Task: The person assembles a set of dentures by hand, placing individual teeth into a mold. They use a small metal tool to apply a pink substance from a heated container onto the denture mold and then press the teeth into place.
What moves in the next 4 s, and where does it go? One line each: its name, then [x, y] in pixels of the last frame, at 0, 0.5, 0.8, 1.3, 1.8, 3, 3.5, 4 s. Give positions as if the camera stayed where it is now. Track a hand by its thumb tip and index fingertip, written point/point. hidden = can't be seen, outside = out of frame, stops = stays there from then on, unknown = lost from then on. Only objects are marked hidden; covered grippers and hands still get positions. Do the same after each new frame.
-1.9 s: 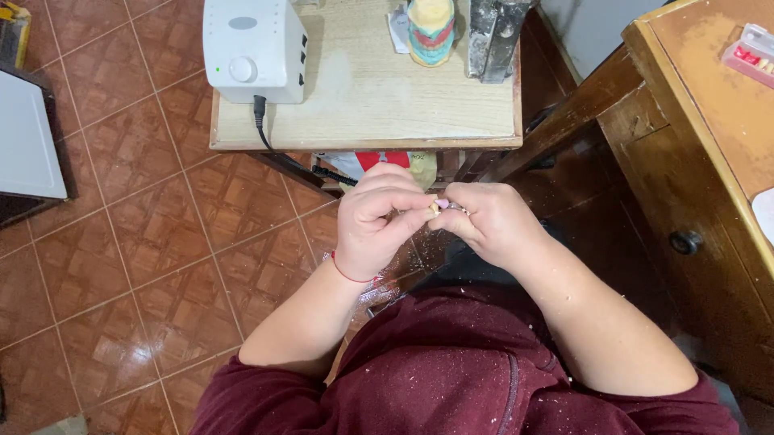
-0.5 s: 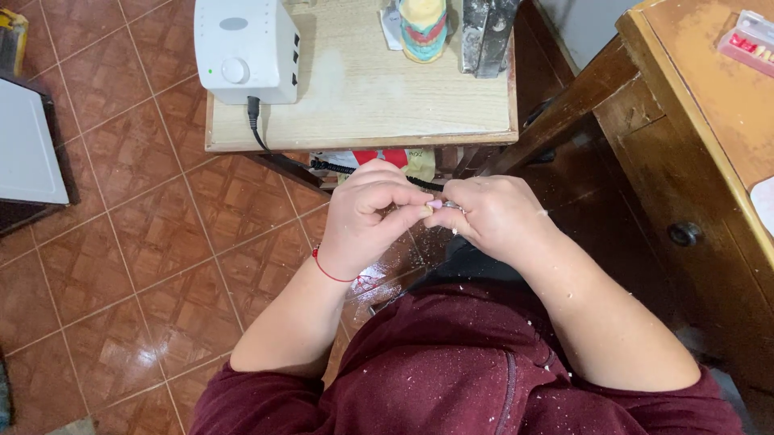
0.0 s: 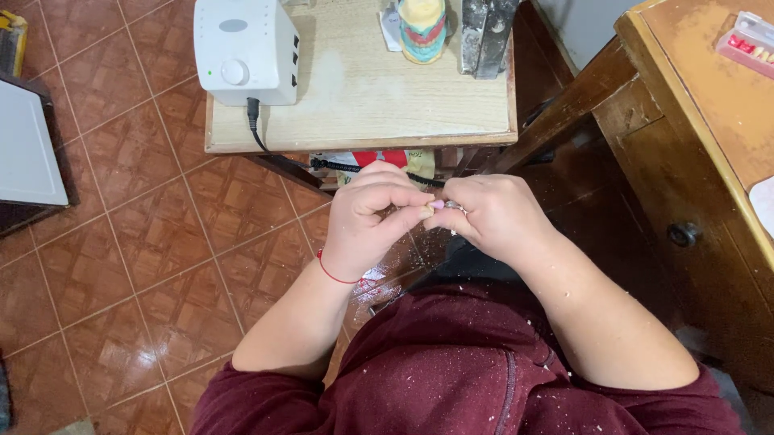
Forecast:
dark rotary grinder handpiece: [457, 207] [456, 205] [456, 205] [455, 207] [455, 202] [453, 207] [451, 207] [470, 193]
right hand: [424, 214]/[448, 205] [429, 211]/[449, 205] [430, 210]/[450, 207] [429, 211]/[448, 205] [423, 212]/[445, 207] [424, 216]/[441, 213] [423, 209]/[436, 215] [431, 199]/[434, 200]

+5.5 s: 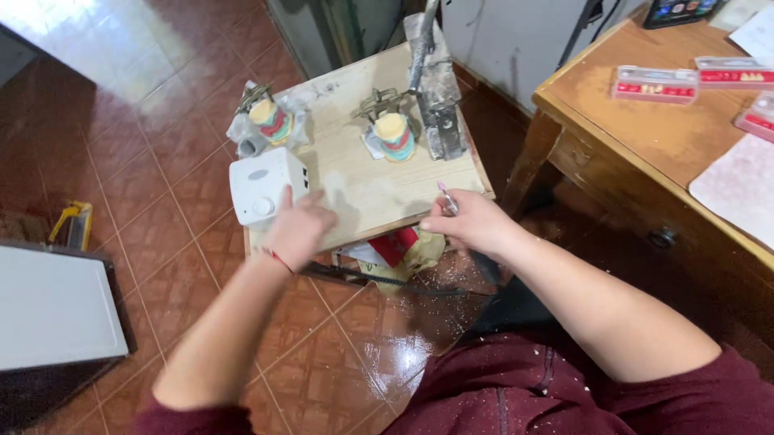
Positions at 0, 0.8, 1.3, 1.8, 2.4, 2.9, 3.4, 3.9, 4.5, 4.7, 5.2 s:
dark rotary grinder handpiece: [450, 205] [342, 191] [343, 182] stops
left hand: [325, 228]/[330, 230] [368, 218]/[367, 216] [507, 260]/[508, 254] [621, 362]/[618, 353] outside outside outside outside outside outside outside
right hand: [421, 227]/[431, 219] [494, 275]/[502, 263] [520, 285]/[525, 278] outside/[764, 417] outside outside outside outside outside outside outside

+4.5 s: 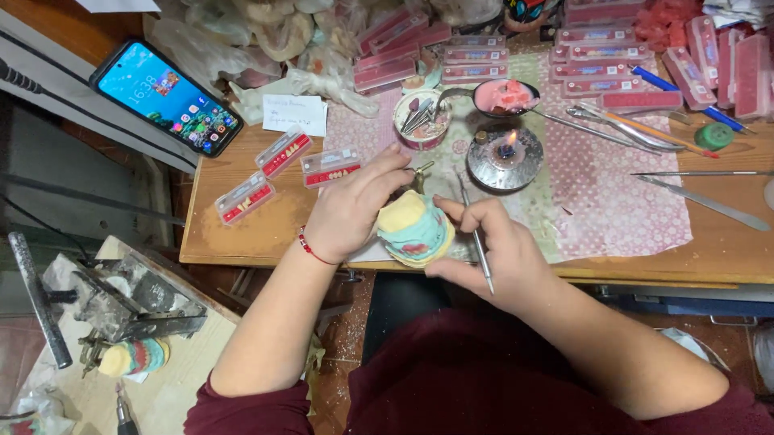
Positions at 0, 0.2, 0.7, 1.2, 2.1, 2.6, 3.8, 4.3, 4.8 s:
brass articulator with teal and yellow denture molds: [411, 217] [402, 213] [411, 187] [415, 173] stops
slim metal wax spatula: [476, 239] [471, 236] [557, 223] [577, 174] [611, 103] [578, 120] [569, 125] [565, 118] [561, 118]
left hand: [403, 205]/[410, 176] [388, 189]/[400, 161] [419, 162]/[416, 136] [430, 156]/[424, 132] [427, 156]/[427, 135] stops
right hand: [429, 268]/[475, 231] [425, 267]/[468, 242] [520, 209]/[514, 192] [580, 166]/[561, 159] [620, 98]/[606, 95] [582, 113]/[569, 112] [574, 125]/[564, 118] [573, 120]/[564, 114] [569, 123]/[559, 113]

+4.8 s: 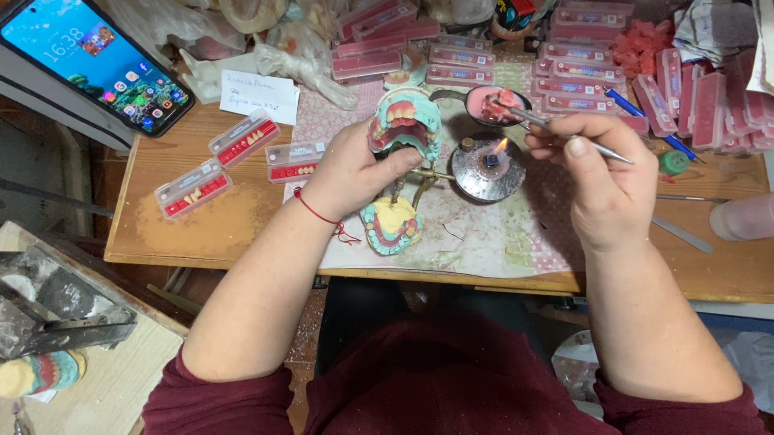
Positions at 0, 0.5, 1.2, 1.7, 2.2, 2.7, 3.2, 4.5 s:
brass articulator with teal and yellow denture molds: [398, 173] [398, 173] [398, 173] [398, 178] [387, 170] [382, 167] stops
slim metal wax spatula: [561, 132] [561, 132] [585, 129] [577, 159] [517, 221] [461, 253] [463, 268] [473, 237]
left hand: [416, 153]/[416, 134] [415, 153]/[415, 135] [412, 148]/[414, 132] [401, 146]/[408, 136] [385, 131]/[375, 155] [382, 128]/[379, 149] [373, 129]/[378, 146] [376, 135]/[380, 150]
right hand: [571, 138]/[558, 126] [570, 138]/[556, 128] [602, 124]/[580, 118] [600, 152]/[580, 153] [549, 218]/[523, 216] [491, 287]/[474, 272] [489, 294]/[471, 284] [502, 247]/[484, 241]

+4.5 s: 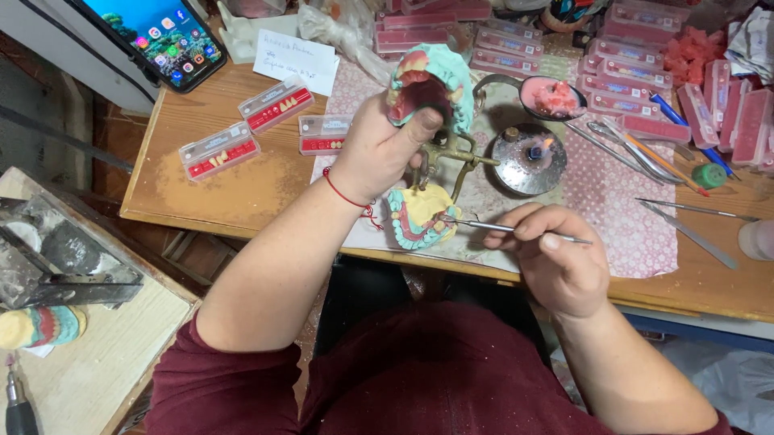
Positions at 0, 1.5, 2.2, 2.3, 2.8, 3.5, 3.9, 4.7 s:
brass articulator with teal and yellow denture molds: [427, 151] [433, 164] [433, 168] [433, 167] [436, 168] [434, 169] [435, 169] [430, 163]
slim metal wax spatula: [514, 230] [593, 197] stops
left hand: [437, 112]/[429, 131] [454, 135]/[448, 100] [457, 143]/[457, 108] [458, 142]/[458, 106] [463, 145]/[459, 105] [461, 145]/[454, 104] [461, 146]/[454, 97] [462, 144]/[451, 105]
right hand: [544, 243]/[524, 235] [593, 214]/[595, 211] [542, 255]/[546, 249] [542, 254]/[549, 252] [505, 234]/[507, 230] [446, 218]/[442, 208] [439, 199]/[426, 201] [408, 198]/[424, 197]

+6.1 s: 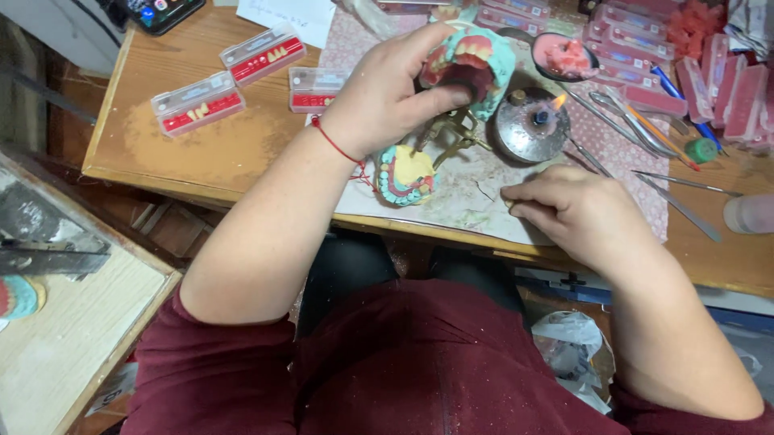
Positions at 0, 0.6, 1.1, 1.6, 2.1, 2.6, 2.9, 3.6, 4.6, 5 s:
right hand: [513, 212]/[505, 198] [518, 216]/[521, 212] [446, 181]/[447, 174] [445, 184]/[438, 163] [432, 191]/[420, 173] [432, 186]/[423, 176] [431, 186]/[423, 181] stops

